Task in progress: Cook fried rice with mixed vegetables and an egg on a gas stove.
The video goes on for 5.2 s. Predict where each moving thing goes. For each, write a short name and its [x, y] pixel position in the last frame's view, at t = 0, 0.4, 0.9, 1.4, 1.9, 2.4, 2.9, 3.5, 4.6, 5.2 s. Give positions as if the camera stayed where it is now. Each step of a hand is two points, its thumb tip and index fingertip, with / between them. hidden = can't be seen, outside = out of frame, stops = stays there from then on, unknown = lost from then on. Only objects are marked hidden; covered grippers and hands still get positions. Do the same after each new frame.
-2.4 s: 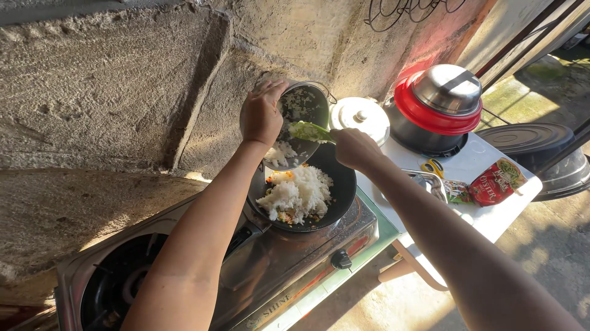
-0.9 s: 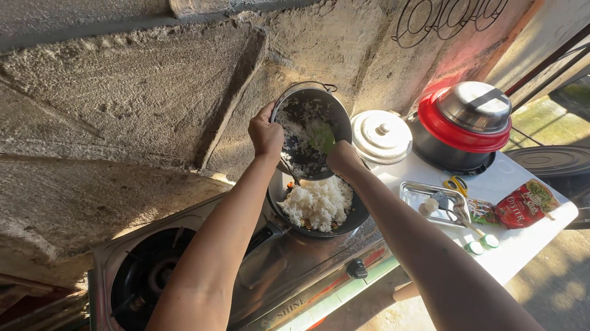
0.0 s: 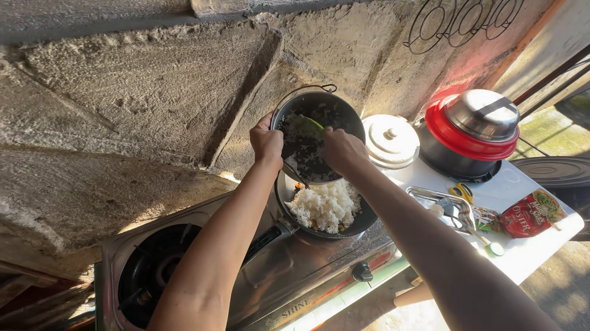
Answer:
metal rice pot with wire handle: [318, 136] [266, 142] [165, 204] [177, 242] [191, 239] [189, 240] [193, 239] [191, 243] [195, 242] [199, 240]
green plastic rice paddle: [313, 128] [256, 147] [172, 190] [170, 216] [178, 222] [173, 227] [170, 254] [164, 233] [188, 230] [192, 266]
left hand: [278, 138]/[281, 109] [225, 153]/[219, 123] [121, 234]/[99, 210] [135, 261]/[129, 238] [146, 252]/[145, 224] [143, 254]/[139, 226] [144, 250]/[144, 227] [142, 252]/[138, 232] [146, 249]/[142, 232] [149, 248]/[146, 230]
right hand: [335, 140]/[333, 130] [287, 154]/[279, 152] [213, 195]/[200, 187] [201, 230]/[197, 221] [204, 234]/[198, 213] [197, 239]/[192, 220] [197, 248]/[186, 237] [187, 230]/[172, 220] [207, 232]/[211, 228] [214, 261]/[206, 260]

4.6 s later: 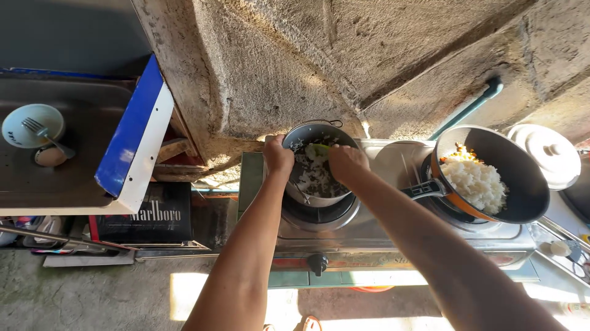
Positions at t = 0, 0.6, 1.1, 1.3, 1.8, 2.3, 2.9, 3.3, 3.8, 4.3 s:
metal rice pot with wire handle: [320, 164] [324, 164] [326, 164] [325, 164] [320, 164] [324, 162] [325, 164] [331, 150] [360, 120] [446, 115]
green plastic rice paddle: [322, 151] [321, 179] [310, 152] [309, 157] [319, 143] [328, 186] [332, 189] [327, 131] [368, 132] [439, 134]
left hand: [283, 150]/[284, 136] [286, 150]/[287, 136] [288, 151]/[290, 134] [289, 151]/[288, 135] [288, 151]/[286, 135] [288, 151]/[287, 135] [288, 152]/[290, 135] [294, 138]/[298, 113] [322, 94]/[336, 68] [417, 82]/[443, 57]
right hand: [339, 159]/[339, 159] [345, 184]/[333, 180] [335, 171]/[331, 150] [336, 173]/[323, 150] [337, 152]/[333, 137] [350, 184]/[343, 182] [354, 186]/[352, 186] [353, 150]/[345, 130] [387, 143]/[373, 131] [464, 160]/[459, 135]

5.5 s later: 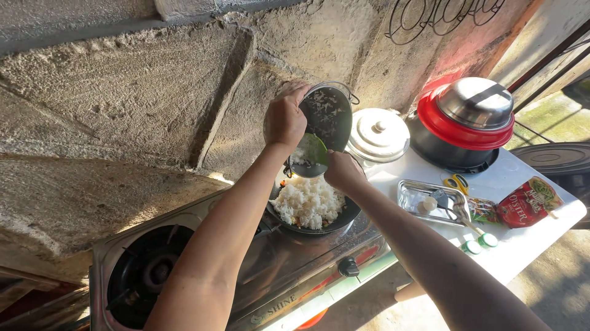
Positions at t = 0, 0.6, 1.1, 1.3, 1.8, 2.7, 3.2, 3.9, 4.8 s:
metal rice pot with wire handle: [315, 127] [311, 123] [281, 122] [273, 125] [270, 131] [298, 136] [303, 132] [217, 156] [151, 251]
green plastic rice paddle: [316, 152] [294, 154] [334, 150] [337, 157] [349, 159] [300, 164] [315, 121] [238, 162] [157, 237]
left hand: [291, 102]/[307, 83] [277, 113]/[285, 89] [245, 113]/[249, 87] [238, 111]/[239, 88] [236, 116]/[242, 93] [267, 121]/[275, 97] [266, 128]/[272, 99] [181, 162]/[178, 133] [114, 273]/[106, 254]
right hand: [334, 167]/[328, 153] [304, 164]/[297, 158] [359, 167]/[346, 155] [362, 173]/[348, 156] [370, 182]/[360, 161] [323, 175]/[317, 167] [331, 145]/[327, 141] [251, 168]/[256, 170] [179, 230]/[190, 231]

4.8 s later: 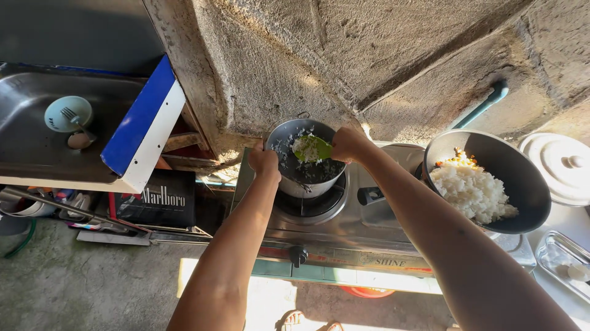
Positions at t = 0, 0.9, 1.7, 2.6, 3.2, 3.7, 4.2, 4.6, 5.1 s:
metal rice pot with wire handle: [305, 156] [309, 172] stops
green plastic rice paddle: [316, 148] [374, 122] [557, 197] outside outside outside [549, 197] [470, 188] [475, 192]
black spatula with metal handle: outside outside outside outside [576, 300] outside outside [581, 223] [549, 203]
left hand: [271, 155]/[272, 138] [348, 115]/[342, 126] [553, 214]/[553, 225] outside [589, 282]/outside outside [536, 217]/[543, 223] [465, 207]/[473, 207] [470, 209]/[475, 206]
right hand: [335, 153]/[342, 159] [388, 145]/[383, 146] outside/[585, 235] outside [582, 327]/[586, 330] outside outside outside [566, 240]/[564, 210]

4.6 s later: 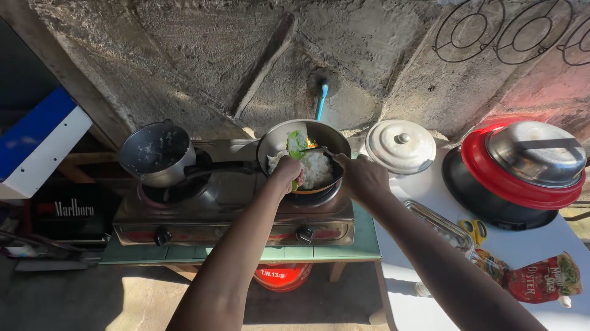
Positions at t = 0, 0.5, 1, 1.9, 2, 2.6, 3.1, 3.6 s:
green plastic rice paddle: [296, 151] [297, 152] [300, 144] [288, 139] [294, 140] [299, 138] [292, 141] [287, 148]
black spatula with metal handle: [324, 153] [310, 144] [292, 145] [296, 140] [297, 135] [313, 123] [308, 139] [305, 141]
left hand: [296, 167]/[300, 166] [295, 167]/[301, 164] [299, 160]/[304, 157] [290, 155]/[293, 149] [295, 156]/[298, 152] [293, 155]/[292, 154] [286, 159]/[285, 157] [278, 164]/[277, 160]
right hand: [347, 168]/[335, 154] [322, 168]/[321, 147] [310, 172]/[300, 150] [318, 157]/[306, 141] [313, 161]/[304, 141] [330, 143]/[321, 127] [320, 158]/[317, 145] [325, 153]/[314, 143]

